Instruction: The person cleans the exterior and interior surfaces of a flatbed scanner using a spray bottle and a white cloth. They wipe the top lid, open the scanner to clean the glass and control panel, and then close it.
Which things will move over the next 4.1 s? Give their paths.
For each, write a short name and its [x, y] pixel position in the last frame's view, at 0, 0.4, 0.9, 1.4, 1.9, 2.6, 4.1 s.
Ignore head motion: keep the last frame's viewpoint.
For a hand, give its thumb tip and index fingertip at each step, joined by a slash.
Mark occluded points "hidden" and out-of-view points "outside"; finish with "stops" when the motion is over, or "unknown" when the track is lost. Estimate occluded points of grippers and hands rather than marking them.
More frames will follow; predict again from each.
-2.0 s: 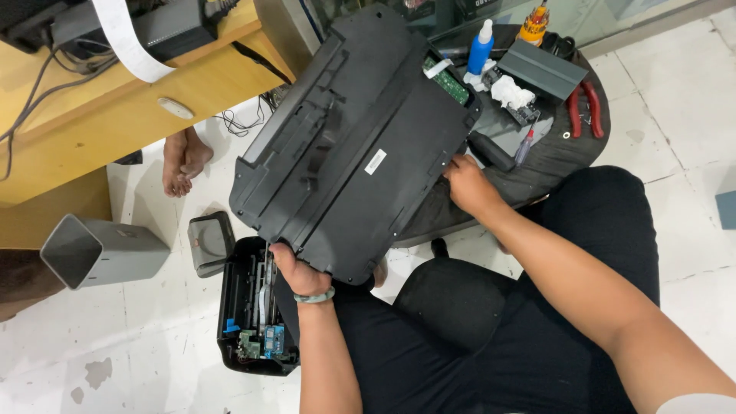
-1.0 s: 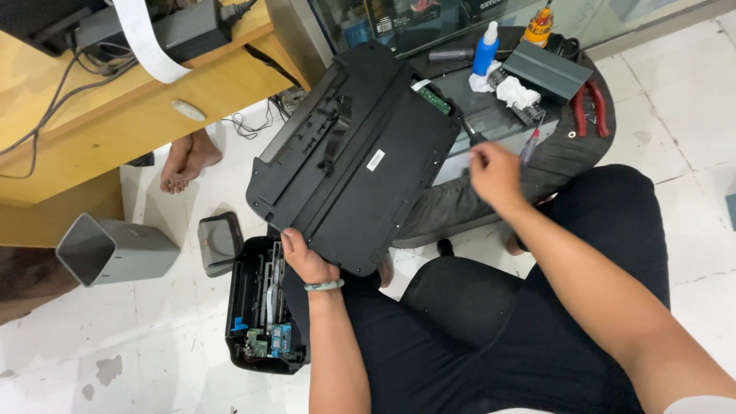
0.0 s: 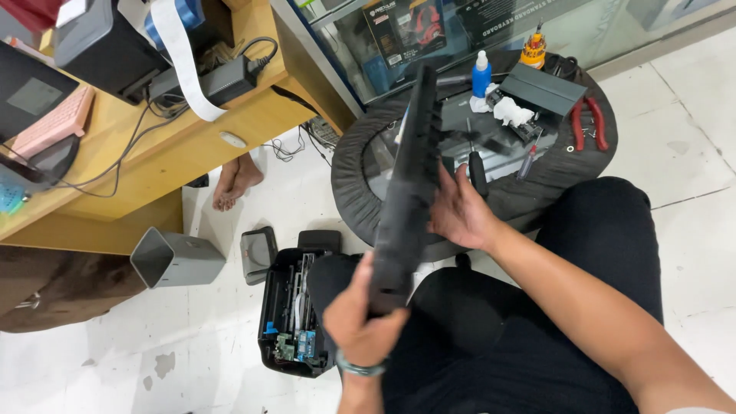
black flatbed scanner unit: [408, 190] [457, 229] [466, 269] [445, 283] [378, 255] [406, 201] [413, 193]
left hand: [391, 294]/[363, 266] [531, 306]/[516, 274] [331, 228]/[308, 214] [310, 241]/[332, 244] [273, 252]/[284, 263] [305, 187]/[315, 210] [318, 180]/[328, 192]
right hand: [469, 164]/[428, 155] [486, 181]/[447, 203] [490, 203]/[463, 220] [491, 184]/[472, 205] [462, 212]/[470, 185] [479, 174]/[489, 154] [516, 150]/[525, 142]

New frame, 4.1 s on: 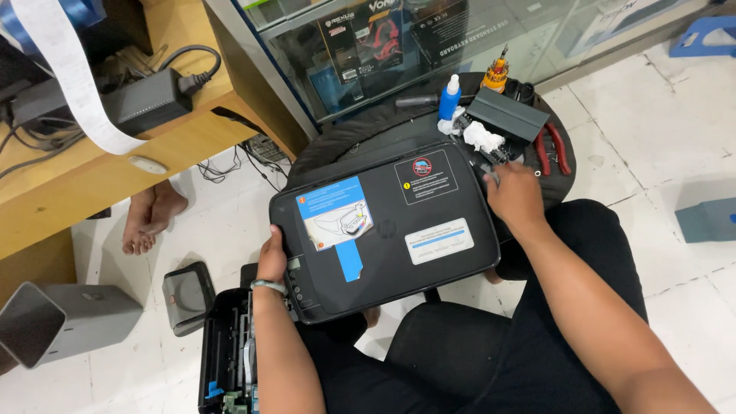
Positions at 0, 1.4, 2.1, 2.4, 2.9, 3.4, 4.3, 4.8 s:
black flatbed scanner unit: [385, 227] [396, 222] [391, 225] [390, 234] [392, 232] [392, 217] stops
blue spray bottle: [449, 100] [449, 100] [449, 100] [449, 100] [449, 100] [449, 100] [482, 228] [445, 243]
crumpled white cloth: [483, 138] [494, 172] [499, 172] [490, 181] [496, 178] [468, 109] [506, 229] [466, 240]
left hand: [274, 221]/[285, 230] [276, 223]/[307, 218] [275, 212]/[290, 217] [273, 225]/[288, 238] [278, 214]/[291, 243] [277, 209]/[302, 231] [285, 226]/[286, 236] [297, 245]/[283, 247]
right hand: [488, 176]/[496, 168] [476, 181]/[496, 166] [496, 178]/[490, 177] [494, 195]/[483, 178] [491, 186]/[500, 172] [456, 111]/[470, 86] [470, 229]/[483, 184] [438, 245]/[441, 185]

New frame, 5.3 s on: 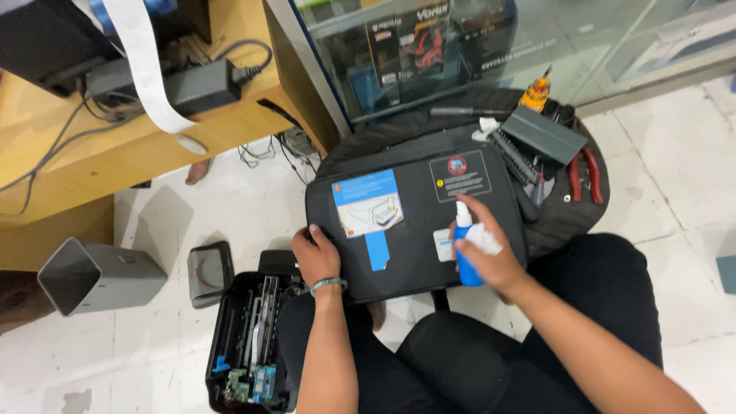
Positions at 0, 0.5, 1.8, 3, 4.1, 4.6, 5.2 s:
blue spray bottle: [467, 248] [452, 249] [452, 253] [493, 262] [559, 184] [549, 173] [549, 173]
crumpled white cloth: [484, 239] [455, 265] [455, 268] [494, 276] [568, 185] [594, 192] [359, 264]
left hand: [312, 226]/[308, 232] [318, 227]/[309, 233] [311, 229]/[307, 233] [288, 234]/[310, 229] [298, 231]/[307, 233] [298, 234]/[310, 232] [309, 231]/[311, 231]
right hand: [458, 244]/[460, 197] [448, 258]/[440, 216] [447, 256]/[440, 225] [484, 266]/[485, 231] [552, 178]/[574, 165] [587, 176]/[605, 158] [371, 260]/[363, 260]

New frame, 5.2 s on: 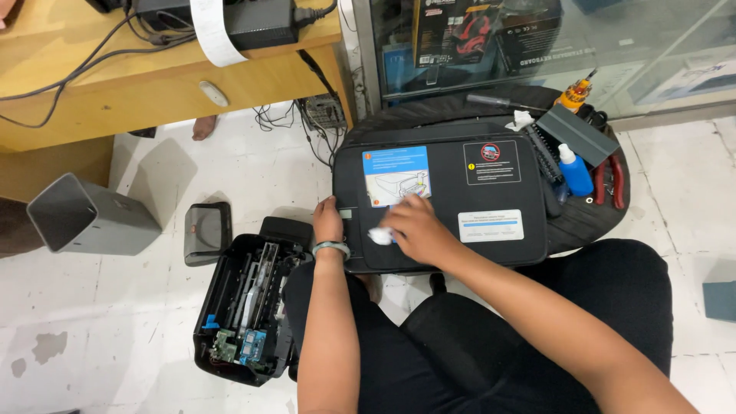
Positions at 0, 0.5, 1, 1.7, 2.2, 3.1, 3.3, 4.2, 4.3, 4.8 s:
crumpled white cloth: [381, 235] [372, 253] [367, 266] [422, 255] [431, 234] [444, 201] [449, 171] [444, 220] [445, 222] [443, 216]
right hand: [393, 233]/[386, 231] [381, 261]/[381, 263] [376, 271]/[376, 273] [435, 257]/[434, 260] [444, 238]/[439, 238] [451, 211]/[450, 210] [450, 198]/[451, 185] [451, 225]/[443, 226] stops

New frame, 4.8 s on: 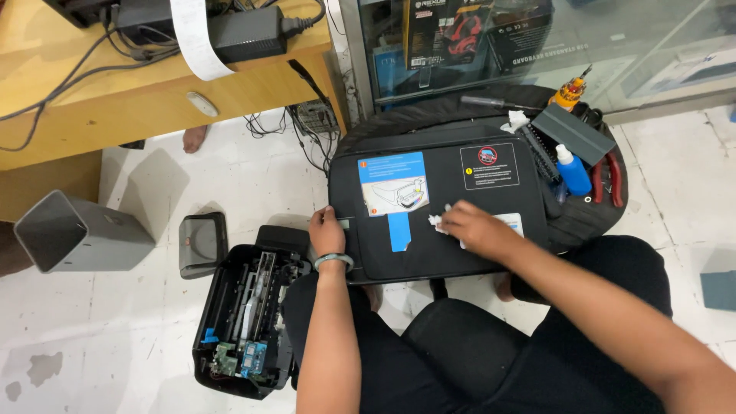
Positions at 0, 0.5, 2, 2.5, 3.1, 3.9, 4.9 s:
crumpled white cloth: [439, 221] [428, 181] [421, 256] [422, 250] [505, 238] [438, 229] [517, 226]
right hand: [450, 232]/[443, 229] [438, 185]/[431, 188] [431, 274]/[422, 266] [432, 271]/[423, 266] [505, 251]/[500, 245] [448, 244]/[438, 237] [523, 243]/[519, 220]

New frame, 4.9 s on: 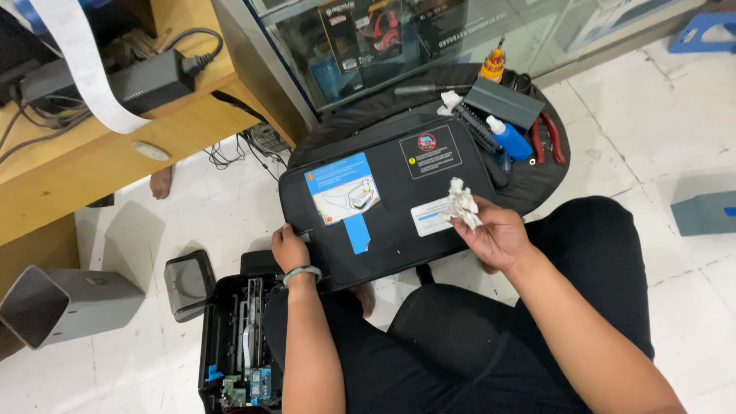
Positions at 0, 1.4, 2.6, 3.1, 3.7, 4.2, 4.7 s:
crumpled white cloth: [461, 204] [438, 222] [424, 210] [468, 187] [421, 160] [378, 168] [429, 132]
right hand: [469, 219]/[461, 198] [434, 238]/[428, 226] [430, 230]/[419, 221] [476, 206]/[471, 197] [434, 176]/[426, 170] [387, 184]/[379, 176] [434, 147]/[428, 144]

